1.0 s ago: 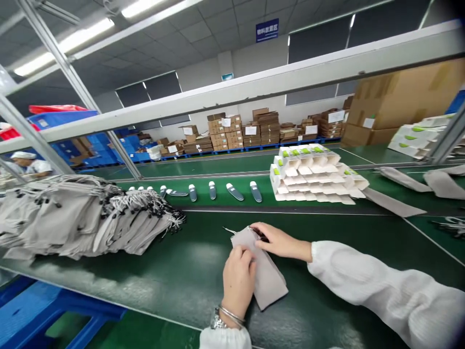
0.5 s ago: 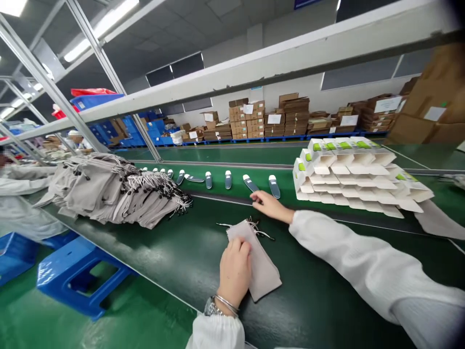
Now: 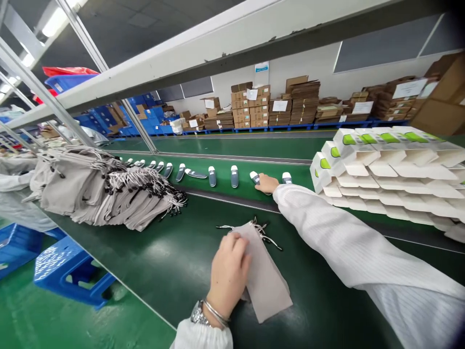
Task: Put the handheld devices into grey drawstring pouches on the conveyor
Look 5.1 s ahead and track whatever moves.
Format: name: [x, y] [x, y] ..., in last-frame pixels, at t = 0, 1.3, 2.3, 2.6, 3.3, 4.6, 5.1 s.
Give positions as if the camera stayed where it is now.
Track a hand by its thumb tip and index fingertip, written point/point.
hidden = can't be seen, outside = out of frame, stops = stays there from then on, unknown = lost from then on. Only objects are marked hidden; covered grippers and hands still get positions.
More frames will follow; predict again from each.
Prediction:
blue and white handheld device: [235, 176] [235, 176] [273, 178] [284, 183] hidden hidden hidden
blue and white handheld device: [196, 174] [196, 174] [196, 174] [196, 174] [196, 174] [262, 197] hidden
grey drawstring pouch: [263, 273] [273, 269] [299, 186] stops
grey drawstring pouch: hidden [244, 268] [258, 261] [260, 262] [278, 233] [382, 189] [382, 189]
grey drawstring pouch: hidden hidden hidden hidden [258, 267] [262, 260] [288, 198]
left hand: [242, 252]/[249, 246] [231, 216]/[225, 223] [239, 224]/[241, 229] [250, 224]/[249, 229] [232, 207]/[232, 207] [262, 223]/[257, 226] [238, 223]/[239, 222]
right hand: [256, 186]/[258, 180] [293, 201]/[296, 208] [264, 174]/[271, 164] [278, 173]/[285, 171] [304, 185]/[305, 185] [256, 198]/[257, 184] [293, 153]/[295, 151]

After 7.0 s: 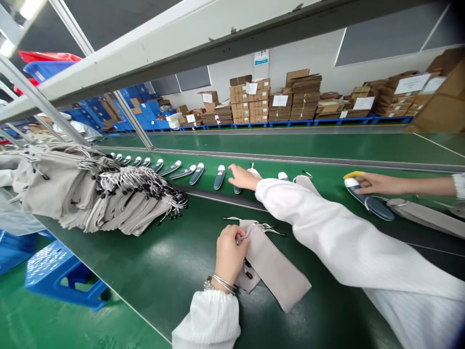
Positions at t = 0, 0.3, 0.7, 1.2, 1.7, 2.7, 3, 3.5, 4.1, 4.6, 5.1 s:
blue and white handheld device: [196, 174] [196, 174] [196, 174] [196, 174] [196, 174] [262, 199] [261, 209] hidden hidden hidden hidden
grey drawstring pouch: [276, 267] [275, 269] [270, 268] [296, 265] [333, 203] stops
grey drawstring pouch: hidden hidden hidden [263, 274] [271, 273] [260, 281] [261, 268] [295, 218] [296, 198] stops
grey drawstring pouch: hidden hidden hidden hidden hidden hidden hidden [263, 231] [259, 236] [246, 223] [259, 273]
grey drawstring pouch: hidden hidden hidden hidden hidden hidden hidden [248, 257] [248, 257] [237, 253] [249, 323]
left hand: [244, 241]/[245, 240] [246, 236]/[246, 240] [251, 236]/[248, 240] [222, 215]/[223, 218] [244, 244]/[245, 241] [268, 240]/[264, 243] [259, 227]/[254, 228] [222, 204]/[225, 208] [247, 227]/[238, 228] [237, 205]/[233, 199] [231, 243]/[237, 237]
right hand: [230, 179]/[229, 169] [217, 184]/[218, 180] [240, 193]/[241, 172] [317, 204]/[319, 206] [227, 175]/[224, 162] [258, 209]/[261, 183] [260, 214]/[252, 202] [331, 168]/[336, 170] [255, 226]/[256, 219] [250, 239]/[250, 215] [269, 257]/[264, 257]

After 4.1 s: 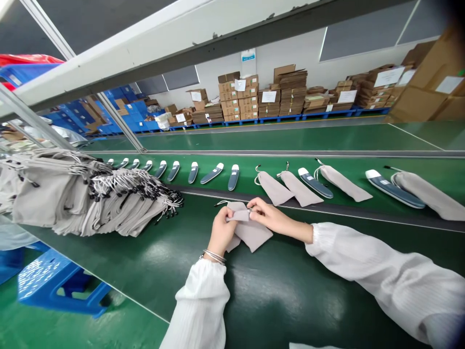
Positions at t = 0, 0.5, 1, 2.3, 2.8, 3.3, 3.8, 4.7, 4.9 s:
blue and white handheld device: [212, 174] [212, 174] [212, 174] [251, 203] [254, 199] hidden hidden hidden hidden
blue and white handheld device: [174, 172] [174, 172] [174, 172] [174, 172] [174, 172] [174, 172] [174, 172] [257, 179] [269, 189]
grey drawstring pouch: [251, 227] [239, 215] [252, 260] [247, 260] [254, 274] [234, 259] [289, 184] [293, 180] [293, 180]
grey drawstring pouch: [233, 242] [227, 237] [235, 285] [235, 285] [235, 285] [235, 285] [257, 242] [269, 255] [271, 257]
left hand: [240, 219]/[231, 220] [229, 199]/[225, 195] [226, 235]/[231, 229] [230, 229]/[231, 229] [233, 235]/[233, 239] [227, 214]/[223, 217] [253, 213]/[260, 210] [245, 229]/[247, 227] [246, 229]/[247, 231]
right hand: [247, 217]/[248, 211] [242, 229]/[242, 208] [259, 243]/[255, 244] [242, 193]/[246, 183] [244, 193]/[250, 171] [243, 218]/[237, 215] [264, 144]/[263, 133] [253, 177]/[252, 176] [263, 185]/[263, 181]

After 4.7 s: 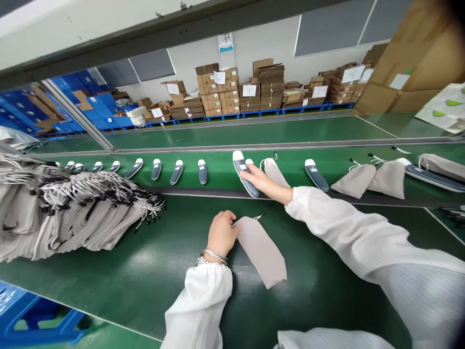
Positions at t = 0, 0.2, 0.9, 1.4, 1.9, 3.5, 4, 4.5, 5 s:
blue and white handheld device: [246, 174] [258, 184] [258, 193] [262, 217] [276, 199] hidden hidden hidden hidden
blue and white handheld device: [177, 173] [177, 173] [177, 173] [177, 173] [177, 173] [177, 173] [177, 173] [253, 173] [267, 181]
grey drawstring pouch: [262, 252] [265, 254] [282, 254] [275, 257] [255, 273] [318, 181] outside stops
stack of grey drawstring pouches: [87, 207] [87, 207] [87, 207] [87, 207] [87, 207] [80, 203] [120, 193] [263, 276] [263, 276]
left hand: [235, 227]/[238, 224] [236, 227]/[238, 228] [240, 230]/[244, 235] [243, 223]/[238, 223] [248, 231]/[245, 235] [93, 211]/[55, 203] [109, 197]/[93, 186] [233, 246]/[214, 232] [227, 208]/[238, 203]
right hand: [240, 172]/[239, 172] [251, 181]/[251, 176] [249, 195]/[254, 175] [251, 227]/[249, 212] [265, 192]/[267, 189] [290, 156]/[294, 141] [272, 173]/[268, 167] [246, 175]/[251, 169] [256, 178]/[256, 170]

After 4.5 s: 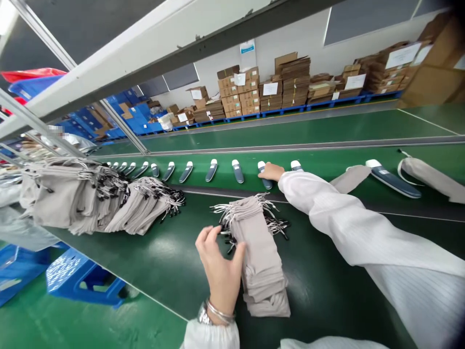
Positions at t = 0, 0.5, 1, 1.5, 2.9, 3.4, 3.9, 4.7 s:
blue and white handheld device: [264, 174] [272, 182] [275, 178] [281, 167] hidden hidden hidden hidden
blue and white handheld device: [211, 171] [211, 171] [211, 171] [211, 171] [255, 170] [268, 163] [266, 174] hidden
grey drawstring pouch: [257, 242] [253, 237] [253, 234] [254, 233] [340, 170] stops
grey drawstring pouch: hidden hidden hidden hidden [253, 234] [254, 234] [255, 240] [291, 183]
left hand: [239, 243]/[222, 228] [236, 207]/[246, 203] [233, 205]/[243, 209] [236, 200]/[239, 206] [236, 205]/[242, 209] [237, 203]/[241, 212] [247, 207]/[249, 213] [234, 196]/[230, 190]
right hand: [259, 177]/[264, 170] [265, 180]/[265, 172] [265, 173]/[267, 163] [268, 166]/[277, 148] [253, 170]/[259, 162] [260, 156]/[264, 154] [257, 173]/[267, 151] [323, 131]/[332, 128]

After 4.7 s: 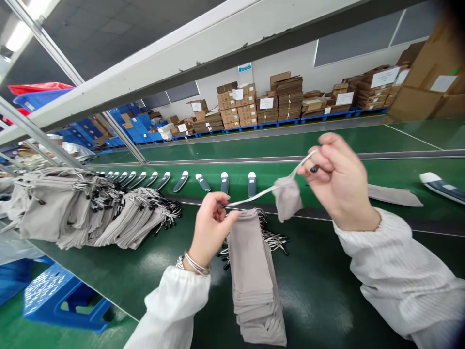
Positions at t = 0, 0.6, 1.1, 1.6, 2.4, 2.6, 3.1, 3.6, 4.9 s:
blue and white handheld device: [225, 183] [232, 189] hidden hidden hidden hidden hidden hidden hidden
blue and white handheld device: [203, 182] [203, 182] [203, 182] [203, 182] [203, 182] [235, 181] [261, 170] [267, 176] hidden
blue and white handheld device: [163, 181] [163, 181] [163, 181] [163, 181] [163, 181] [163, 181] [163, 181] [163, 181] [223, 187]
grey drawstring pouch: [287, 198] [298, 179] [298, 179] [298, 179] [298, 179] [298, 179] [298, 179] [298, 179] hidden
grey drawstring pouch: [249, 252] [248, 258] [237, 249] [237, 263] [293, 207] [305, 194] stops
left hand: [232, 210]/[227, 203] [238, 225]/[239, 229] [244, 228]/[234, 228] [246, 213]/[237, 218] [233, 220]/[236, 223] [237, 218]/[239, 224] [235, 215]/[239, 222] [239, 214]/[239, 221] [238, 218]/[240, 224]
right hand: [316, 149]/[324, 146] [229, 188]/[236, 180] unknown

